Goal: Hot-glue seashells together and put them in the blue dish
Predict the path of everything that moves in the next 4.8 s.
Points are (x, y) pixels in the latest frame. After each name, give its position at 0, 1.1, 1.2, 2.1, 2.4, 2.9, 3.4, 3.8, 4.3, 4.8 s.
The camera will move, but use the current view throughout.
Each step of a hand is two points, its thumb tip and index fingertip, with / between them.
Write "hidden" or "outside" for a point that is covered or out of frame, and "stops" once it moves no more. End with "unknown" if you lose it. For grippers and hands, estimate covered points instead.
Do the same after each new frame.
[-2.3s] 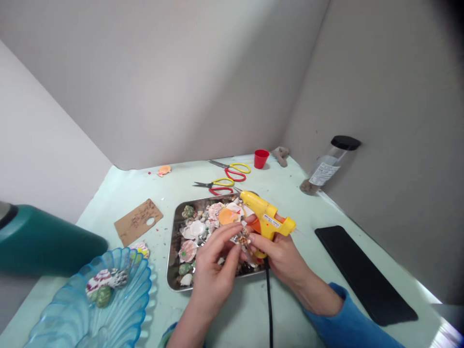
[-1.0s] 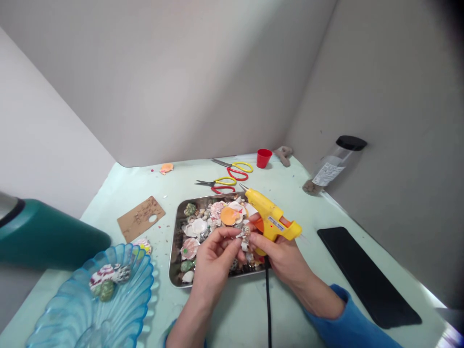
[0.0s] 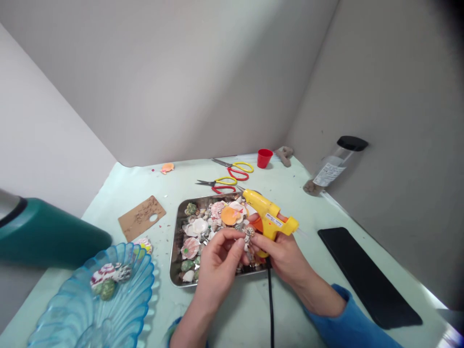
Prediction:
yellow hot glue gun: (268, 215) (265, 216) (266, 216) (266, 217) (267, 216) (263, 227) (256, 234) (267, 222) (277, 219) (277, 224)
small grey-white seashell: hidden hidden (233, 234) (238, 237) (237, 235) (216, 223) (214, 225) (215, 225) (236, 237) (238, 243)
left hand: (247, 238)/(244, 239) (243, 242)/(241, 236) (239, 236)/(236, 231) (244, 240)/(244, 233) (241, 236)/(240, 232) (217, 224)/(218, 225) (215, 223)/(216, 230) (217, 224)/(218, 231) (236, 236)/(242, 237) (238, 240)/(244, 248)
right hand: (250, 233)/(251, 220) (249, 235)/(247, 223) (247, 238)/(247, 225) (249, 233)/(249, 224) (250, 230)/(248, 225) (248, 242)/(246, 237) (246, 248)/(248, 246) (249, 234)/(250, 230) (252, 234)/(250, 225) (252, 236)/(248, 232)

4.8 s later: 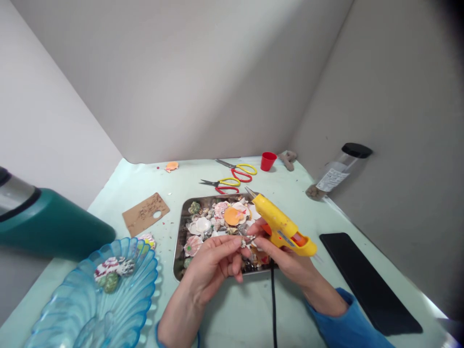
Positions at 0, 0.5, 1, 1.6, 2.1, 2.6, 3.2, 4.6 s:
yellow hot glue gun: (281, 225) (281, 222) (277, 221) (269, 231) (262, 239) (262, 239) (262, 237) (263, 234)
small grey-white seashell: (243, 242) (244, 241) (241, 240) (220, 223) stops
left hand: (243, 239)/(248, 247) (243, 239)/(250, 237) (241, 237)/(247, 233) (221, 223)/(224, 219) (216, 221)/(219, 215) stops
right hand: (256, 236)/(252, 232) (255, 235)/(254, 231) (255, 233)/(254, 229) (254, 241)/(254, 240) (250, 246)/(253, 247) (249, 246)/(251, 245) (250, 245)/(253, 244) (250, 242)/(253, 243)

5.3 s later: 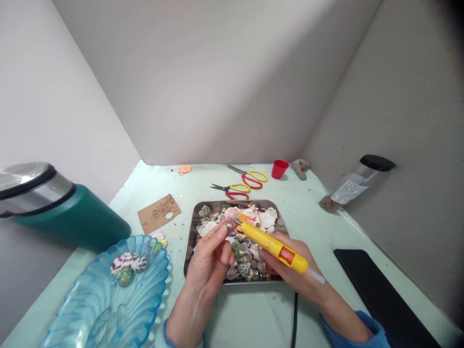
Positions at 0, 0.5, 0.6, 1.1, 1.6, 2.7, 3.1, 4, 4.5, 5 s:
yellow hot glue gun: (272, 246) (273, 243) (272, 246) (271, 246) (271, 251) (296, 237) (297, 238) (292, 243) (291, 239) (290, 235)
small grey-white seashell: (229, 226) (229, 226) (229, 226) (230, 226) (230, 226) (256, 244) stops
left hand: (230, 226)/(231, 219) (230, 226)/(231, 219) (230, 226)/(231, 219) (230, 226)/(232, 219) (231, 227)/(232, 219) (257, 246)/(260, 242) (258, 244)/(257, 241) (258, 243)/(258, 241) (261, 244)/(260, 243) (265, 249)/(260, 243)
right hand: (261, 252)/(264, 254) (261, 249)/(264, 253) (261, 250)/(264, 254) (262, 252)/(264, 254) (262, 256)/(263, 256) (269, 243)/(266, 237) (270, 242)/(267, 238) (269, 247)/(267, 242) (268, 244)/(266, 238) (267, 243)/(264, 235)

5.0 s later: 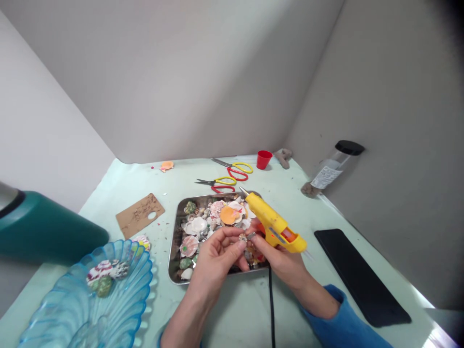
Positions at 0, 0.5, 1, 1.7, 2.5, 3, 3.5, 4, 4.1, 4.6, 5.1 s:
left hand: (248, 240)/(245, 235) (249, 240)/(244, 236) (251, 241)/(244, 237) (247, 239)/(239, 233) (239, 234)/(241, 232) (240, 235)/(240, 228) (246, 238)/(243, 233) stops

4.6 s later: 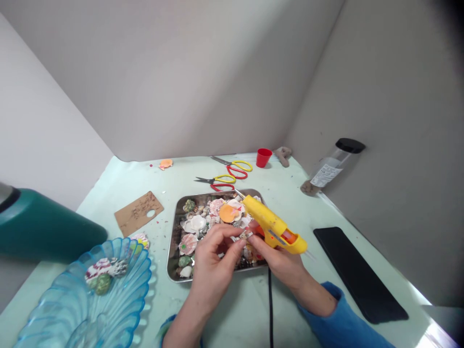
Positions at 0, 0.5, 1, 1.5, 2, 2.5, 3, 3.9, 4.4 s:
yellow hot glue gun: (272, 224) (273, 222) (269, 217) (270, 216) (282, 207) (281, 207) (273, 214) (259, 215) (248, 216)
cluster of small glued seashells: (246, 235) (246, 235) (246, 234) (245, 232) (255, 226) (256, 224) (251, 230) (239, 236) (232, 241)
small brown-white seashell: hidden hidden hidden hidden hidden hidden (237, 240) (227, 226) (229, 233)
left hand: (244, 239)/(244, 235) (245, 240)/(243, 232) (245, 241)/(247, 229) (244, 240)/(241, 225) (251, 252)/(255, 255) (243, 254)/(240, 254) (239, 239)/(233, 237) (225, 229)/(223, 224) (228, 235)/(227, 229)
right hand: (249, 235)/(248, 226) (250, 234)/(248, 224) (249, 233)/(249, 221) (250, 228)/(250, 221) (261, 219)/(263, 214) (261, 220)/(262, 215) (254, 228)/(254, 220) (241, 235)/(239, 228) (234, 239)/(240, 244)

